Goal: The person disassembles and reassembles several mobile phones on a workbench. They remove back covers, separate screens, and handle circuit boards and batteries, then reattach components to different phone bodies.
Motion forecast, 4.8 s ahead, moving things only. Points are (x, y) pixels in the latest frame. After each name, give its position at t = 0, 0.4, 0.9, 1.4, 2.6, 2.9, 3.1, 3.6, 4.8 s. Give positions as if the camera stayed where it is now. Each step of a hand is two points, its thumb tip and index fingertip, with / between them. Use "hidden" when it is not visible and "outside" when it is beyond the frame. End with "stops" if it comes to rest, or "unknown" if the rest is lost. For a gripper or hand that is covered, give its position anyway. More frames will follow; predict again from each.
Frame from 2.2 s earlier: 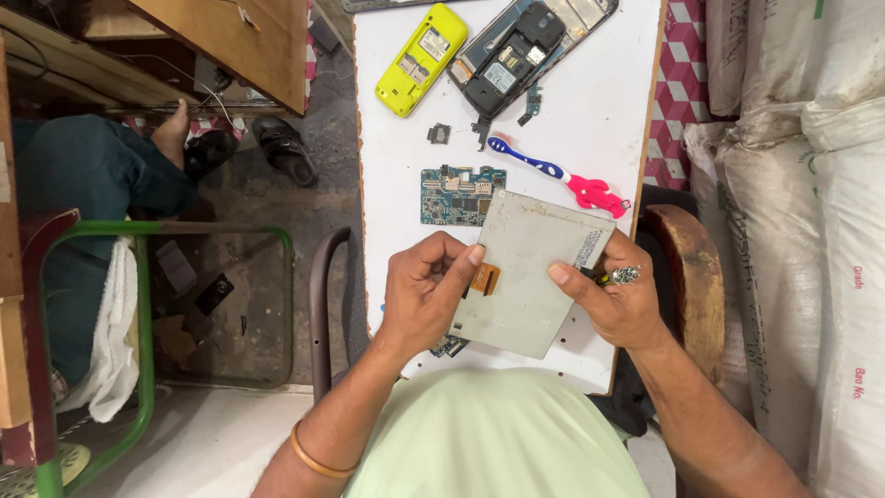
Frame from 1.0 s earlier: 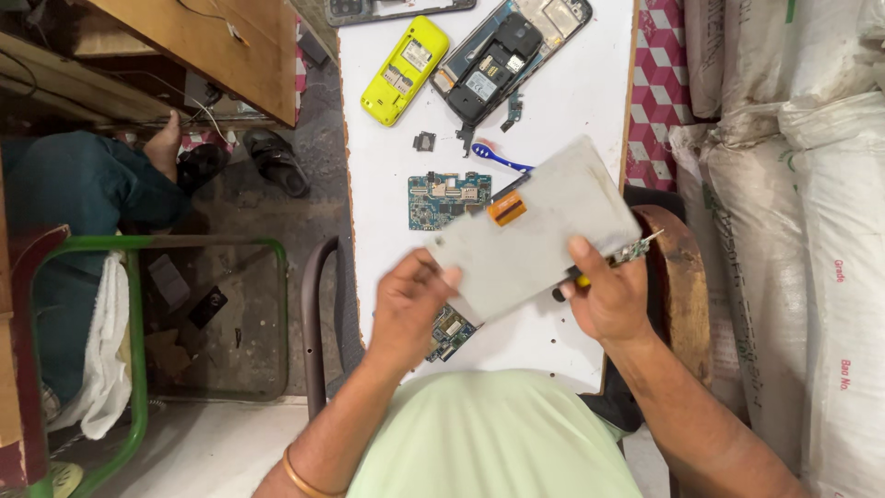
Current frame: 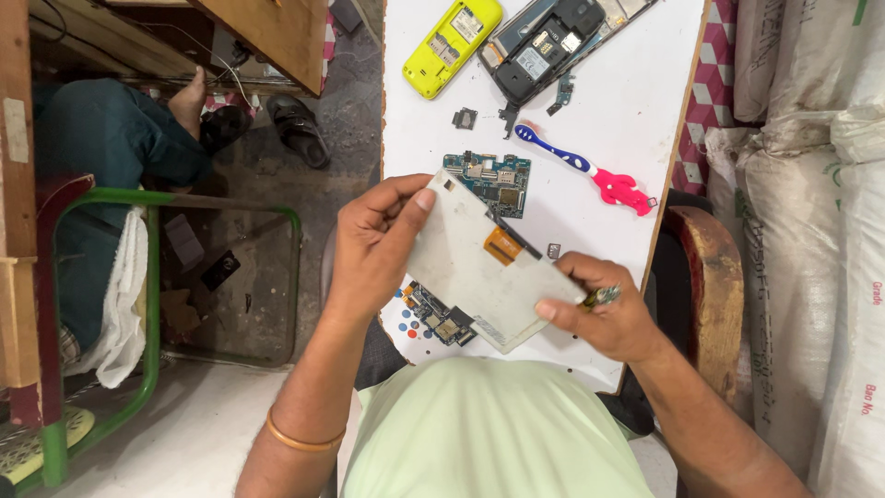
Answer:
LCD screen panel with orange ribbon cable: (484, 266) (473, 270) (495, 236) (505, 213) (513, 232) (526, 223) (526, 221) (525, 218) (504, 224)
small yellow screwdriver with metal bits stuck on it: (599, 297) (581, 310) (611, 285) (618, 283) (608, 296) (613, 291) (613, 289) (613, 294) (555, 353)
left hand: (429, 197)/(438, 183) (440, 192)/(442, 196) (423, 201)/(413, 170) (460, 273)/(465, 267) (460, 280)/(459, 278) (459, 272)/(466, 269) (454, 265)/(464, 265) (462, 252)/(467, 256) (553, 323)/(505, 225)
right hand: (542, 305)/(545, 297) (525, 321)/(534, 314) (553, 291)/(554, 285) (556, 284)/(557, 270) (549, 306)/(535, 273) (555, 298)/(542, 267) (555, 297)/(543, 264) (550, 297)/(541, 261) (515, 311)/(533, 277)

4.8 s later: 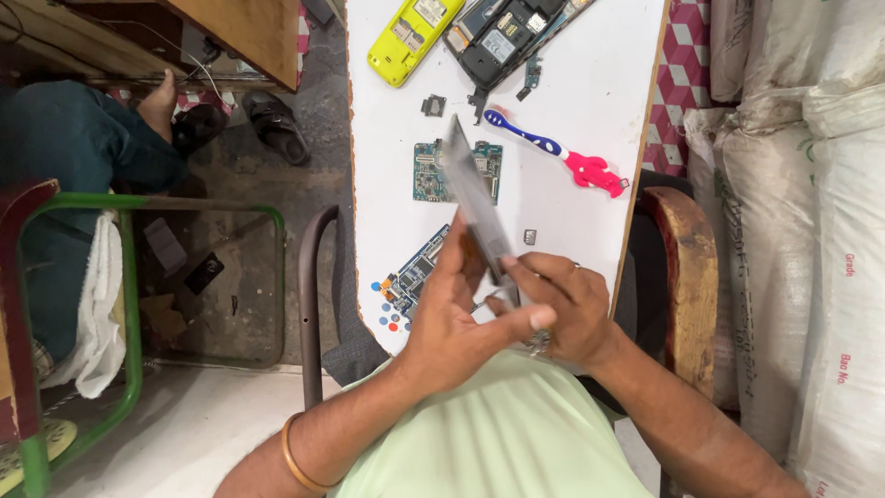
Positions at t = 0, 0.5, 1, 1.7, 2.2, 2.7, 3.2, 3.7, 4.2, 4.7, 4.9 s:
LCD screen panel with orange ribbon cable: (480, 210) (464, 219) (477, 216) (503, 225) (496, 231) (490, 229) (484, 240) (481, 256) (502, 216) (492, 211) (489, 211)
small yellow screwdriver with metal bits stuck on it: (536, 338) (608, 277) (591, 266) (611, 243) (608, 248) (608, 258) (591, 264) (562, 269) (591, 269) stops
left hand: (531, 307)/(481, 211) (444, 269)/(456, 237) (393, 221)/(445, 209) (419, 263)/(435, 220) (430, 270)/(439, 245) (427, 257)/(432, 252) (419, 258)/(435, 255) (453, 269)/(439, 253) (451, 249)/(447, 231) (441, 249)/(442, 232) (443, 253)/(443, 229)
right hand: (496, 298)/(512, 263) (542, 270)/(546, 237) (531, 263)/(521, 250) (568, 238)/(548, 235) (563, 246)/(545, 248) (559, 250)/(544, 248) (547, 259)/(525, 258) (526, 266)/(497, 267) (544, 249)/(528, 240) (547, 251)/(542, 237) (546, 248)/(539, 236)

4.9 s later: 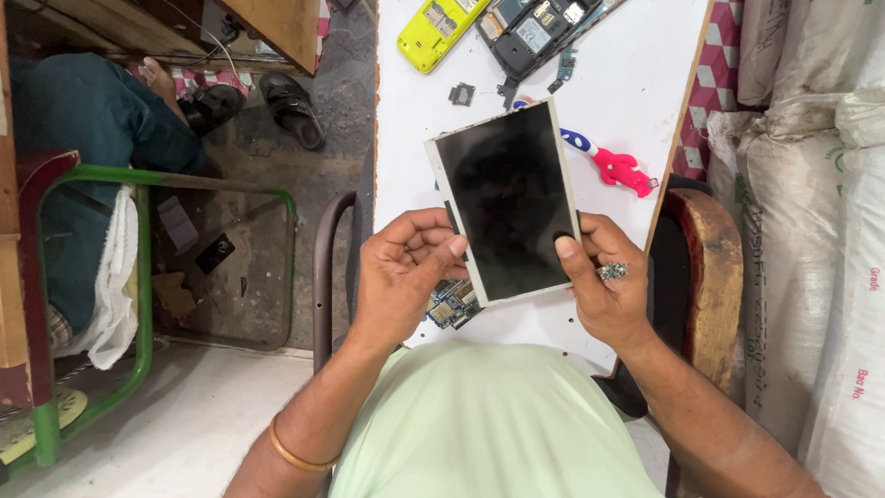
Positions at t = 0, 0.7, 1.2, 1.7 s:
LCD screen panel with orange ribbon cable: (506, 202) (487, 221) (479, 227) (475, 236)
small yellow screwdriver with metal bits stuck on it: (611, 271) (602, 284) (597, 285) (591, 284)
left hand: (458, 243)/(459, 219) (406, 193)/(398, 161) (387, 181)/(394, 173) (381, 177)/(378, 172)
right hand: (564, 242)/(556, 230) (551, 260)/(544, 241) (545, 263)/(538, 246) (540, 264)/(533, 249)

